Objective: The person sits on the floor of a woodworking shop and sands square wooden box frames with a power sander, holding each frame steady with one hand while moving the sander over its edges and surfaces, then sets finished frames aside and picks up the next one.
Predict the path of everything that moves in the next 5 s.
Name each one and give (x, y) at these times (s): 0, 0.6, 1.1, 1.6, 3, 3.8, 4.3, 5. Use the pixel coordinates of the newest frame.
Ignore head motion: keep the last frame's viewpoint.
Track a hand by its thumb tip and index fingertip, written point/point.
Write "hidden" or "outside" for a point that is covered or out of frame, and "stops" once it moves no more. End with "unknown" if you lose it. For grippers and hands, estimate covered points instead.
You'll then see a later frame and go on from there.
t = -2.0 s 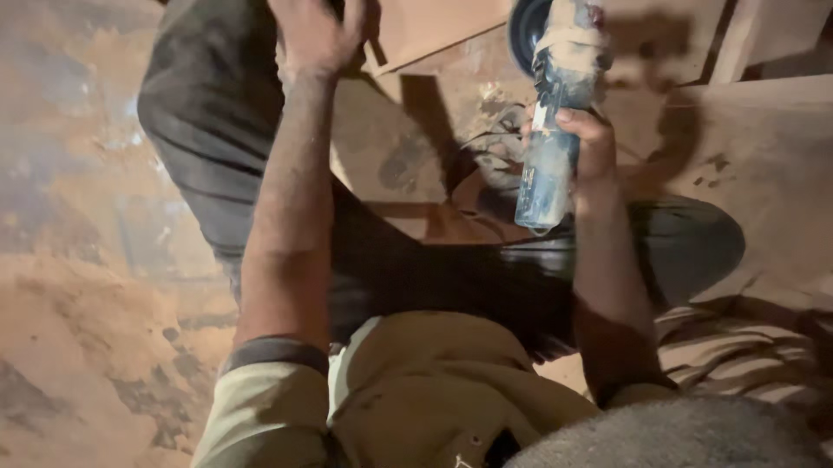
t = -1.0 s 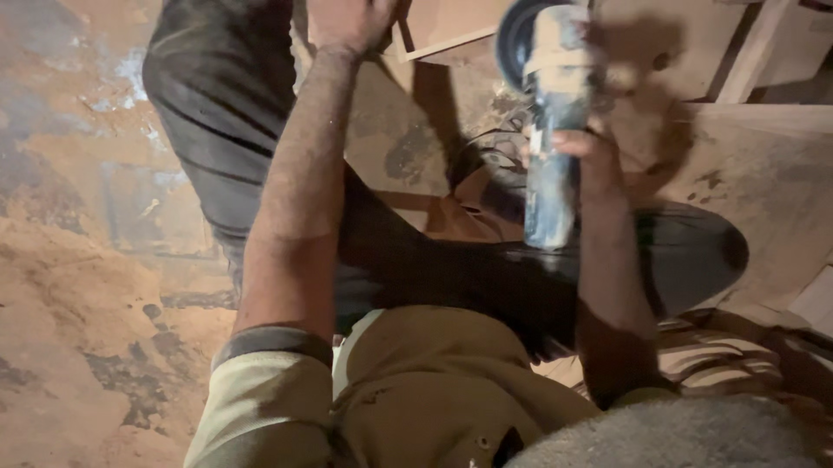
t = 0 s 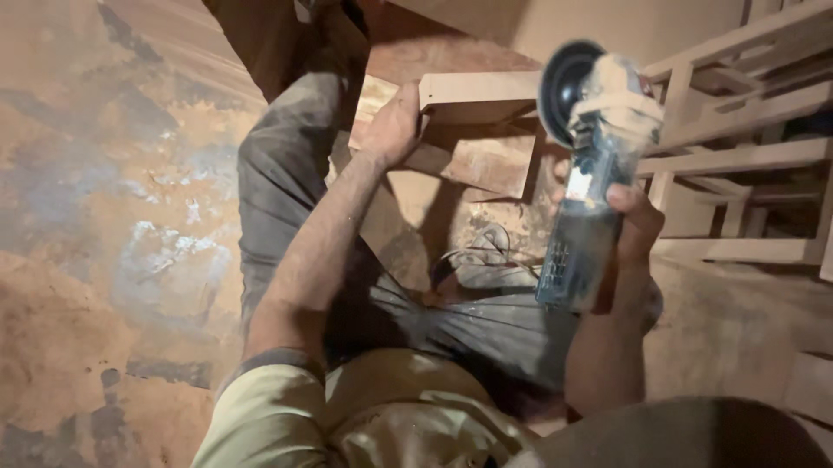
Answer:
blue angle grinder sander: (594, 172) (502, 148) (492, 143) (499, 145) (600, 185) (504, 160) (602, 179) (517, 160)
square wooden box frame: (484, 107) (452, 120) (533, 92) (543, 90) (475, 113) (428, 112) (441, 125) (449, 144)
left hand: (424, 112)/(420, 86) (416, 117)/(418, 92) (420, 100)/(424, 91) (424, 110)/(423, 92) (409, 125)/(410, 99) (396, 127)/(394, 85) (398, 127)/(384, 105) (401, 147)/(396, 125)
right hand: (611, 192)/(584, 144) (508, 164)/(486, 138) (502, 158)/(484, 134) (507, 163)/(486, 138) (610, 184)/(585, 159) (500, 174)/(493, 150) (608, 182)/(598, 160) (522, 159)/(512, 148)

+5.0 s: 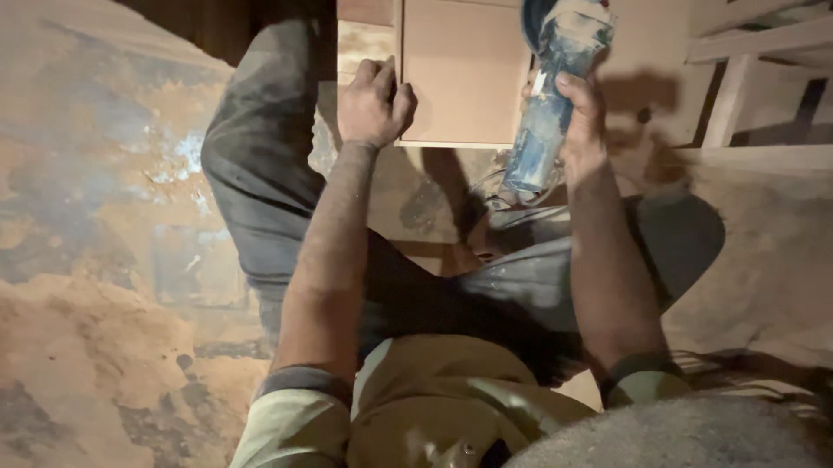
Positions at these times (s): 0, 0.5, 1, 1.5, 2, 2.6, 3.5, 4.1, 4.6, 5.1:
blue angle grinder sander: (553, 78) (457, 66) (524, 71) (586, 92) (572, 82) (524, 65) (517, 65) (557, 77) (549, 151) (550, 225)
square wooden box frame: (463, 70) (493, 58) (462, 66) (444, 58) (449, 74) (452, 72) (451, 72) (454, 73) (454, 85) (441, 63)
left hand: (406, 86)/(395, 59) (413, 83)/(401, 56) (409, 83)/(398, 57) (407, 105)/(384, 54) (395, 94)/(377, 64) (406, 98)/(387, 67) (405, 100)/(383, 68) (404, 101)/(384, 67) (402, 97)/(387, 71) (394, 83)/(374, 66)
right hand: (559, 78)/(544, 61) (458, 70)/(448, 50) (521, 76)/(512, 60) (596, 82)/(576, 74) (584, 80)/(561, 74) (532, 62)/(511, 57) (522, 59)/(504, 59) (571, 62)/(544, 50) (556, 141)/(534, 132) (565, 226)/(531, 217)

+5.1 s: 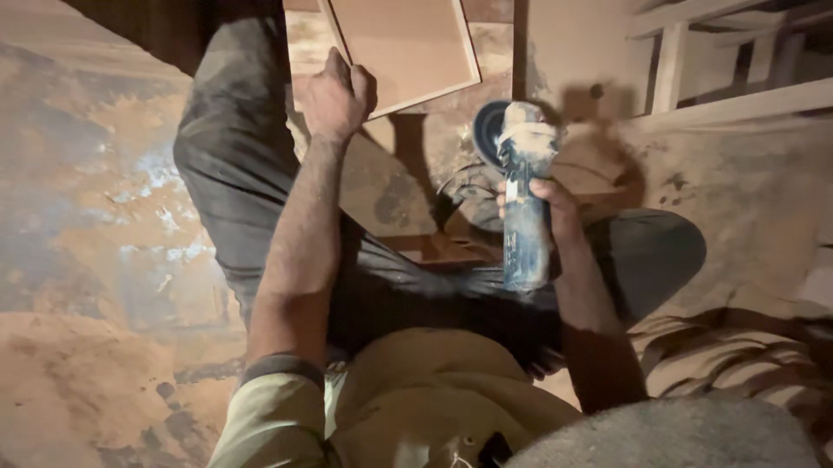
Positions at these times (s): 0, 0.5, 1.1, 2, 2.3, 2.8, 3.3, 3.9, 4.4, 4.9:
blue angle grinder sander: (523, 186) (499, 158) (468, 168) outside (623, 5) (653, 35) (656, 43) (633, 43) (632, 49) (604, 35)
square wooden box frame: (401, 47) (407, 54) (407, 51) (404, 20) (408, 28) (404, 33) outside outside (407, 5) (418, 9)
left hand: (358, 70)/(337, 56) (351, 47)/(324, 17) (352, 46)/(325, 8) (367, 84)/(368, 74) (374, 77)/(328, 58) (405, 112)/(400, 86) (391, 93)/(384, 69) (332, 49)/outside (341, 54)/(321, 14) (345, 53)/(332, 19)
right hand: (537, 183)/(504, 182) (509, 169)/(482, 158) (476, 185)/(457, 161) outside (647, 2)/outside (694, 23)/outside (696, 25)/(648, 4) (670, 27)/(615, 26) (651, 39)/(599, 33) (623, 11)/(568, 15)

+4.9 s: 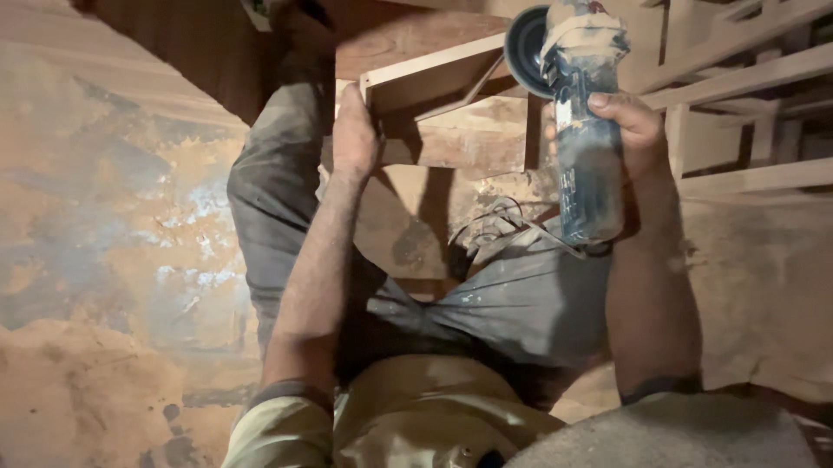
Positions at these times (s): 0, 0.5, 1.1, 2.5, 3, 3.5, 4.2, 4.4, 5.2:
blue angle grinder sander: (584, 114) (467, 122) (545, 119) hidden hidden (642, 114) (571, 28) (578, 40) (608, 85)
square wooden box frame: (436, 83) (429, 86) (427, 86) (133, 247) (191, 295) (185, 296) (195, 301) stops
left hand: (371, 114)/(363, 87) (378, 112)/(370, 90) (377, 110)/(372, 90) (165, 295)/(196, 297) (217, 323)/(235, 325) (214, 297)/(189, 316) unknown
right hand: (598, 98)/(556, 97) (472, 125)/(454, 108) (558, 119)/(532, 107) unknown

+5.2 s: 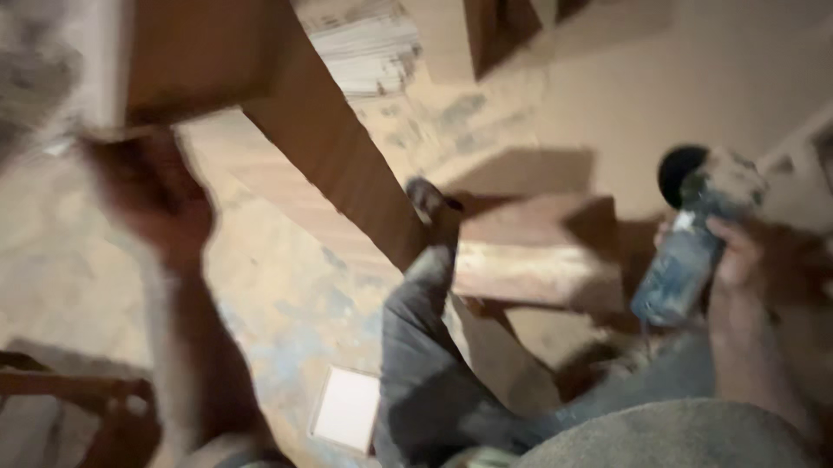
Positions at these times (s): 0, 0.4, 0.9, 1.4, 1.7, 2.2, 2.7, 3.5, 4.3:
blue angle grinder sander: (692, 234) (706, 273) (662, 269) (657, 270) (647, 265) (541, 262) (586, 257) (618, 248) (580, 255)
square wooden box frame: (176, 58) (533, 245) (535, 245) (543, 245) (547, 243) (560, 234) (532, 239) (537, 277) (536, 272)
left hand: (182, 138)/(138, 115) (477, 248)/(480, 229) (486, 262)/(487, 244) (491, 264)/(494, 245) (491, 266)/(493, 245) (496, 261)/(495, 242) (500, 254)/(495, 244) (533, 325)/(541, 341) (506, 305)/(509, 323)
right hand: (715, 225)/(680, 215) (733, 263)/(688, 248) (671, 268)/(644, 254) (667, 265)/(641, 262) (653, 263)/(631, 256) (542, 266)/(531, 253) (582, 256)/(572, 242) (622, 249)/(611, 241) (580, 248)/(571, 256)

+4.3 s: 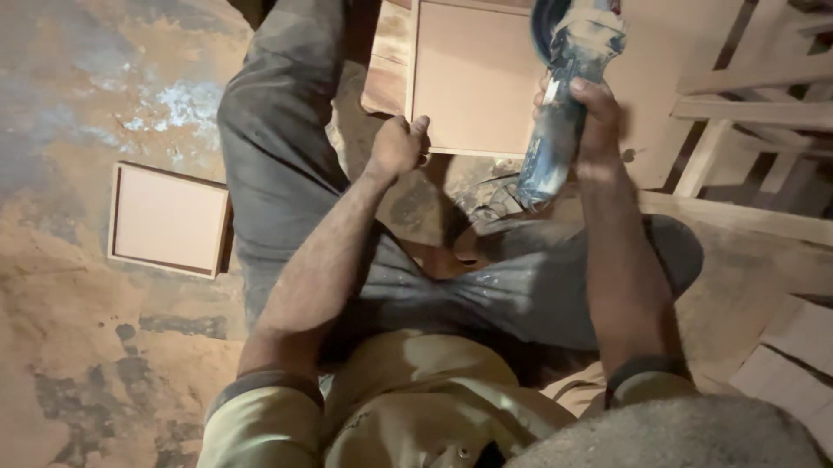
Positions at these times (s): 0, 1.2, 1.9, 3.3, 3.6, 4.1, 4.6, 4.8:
blue angle grinder sander: (566, 94) (517, 78) (608, 99) (470, 69) (480, 72) (566, 83) (572, 86) (567, 92)
square wooden box frame: (476, 78) (466, 76) (439, 53) (492, 68) (472, 70) stops
right hand: (576, 87)/(550, 87) (517, 76)/(499, 73) (621, 92)/(598, 89) (472, 79)/(462, 50) (479, 83)/(470, 59) (571, 81)/(559, 61) (582, 77)/(558, 65) (572, 87)/(549, 72)

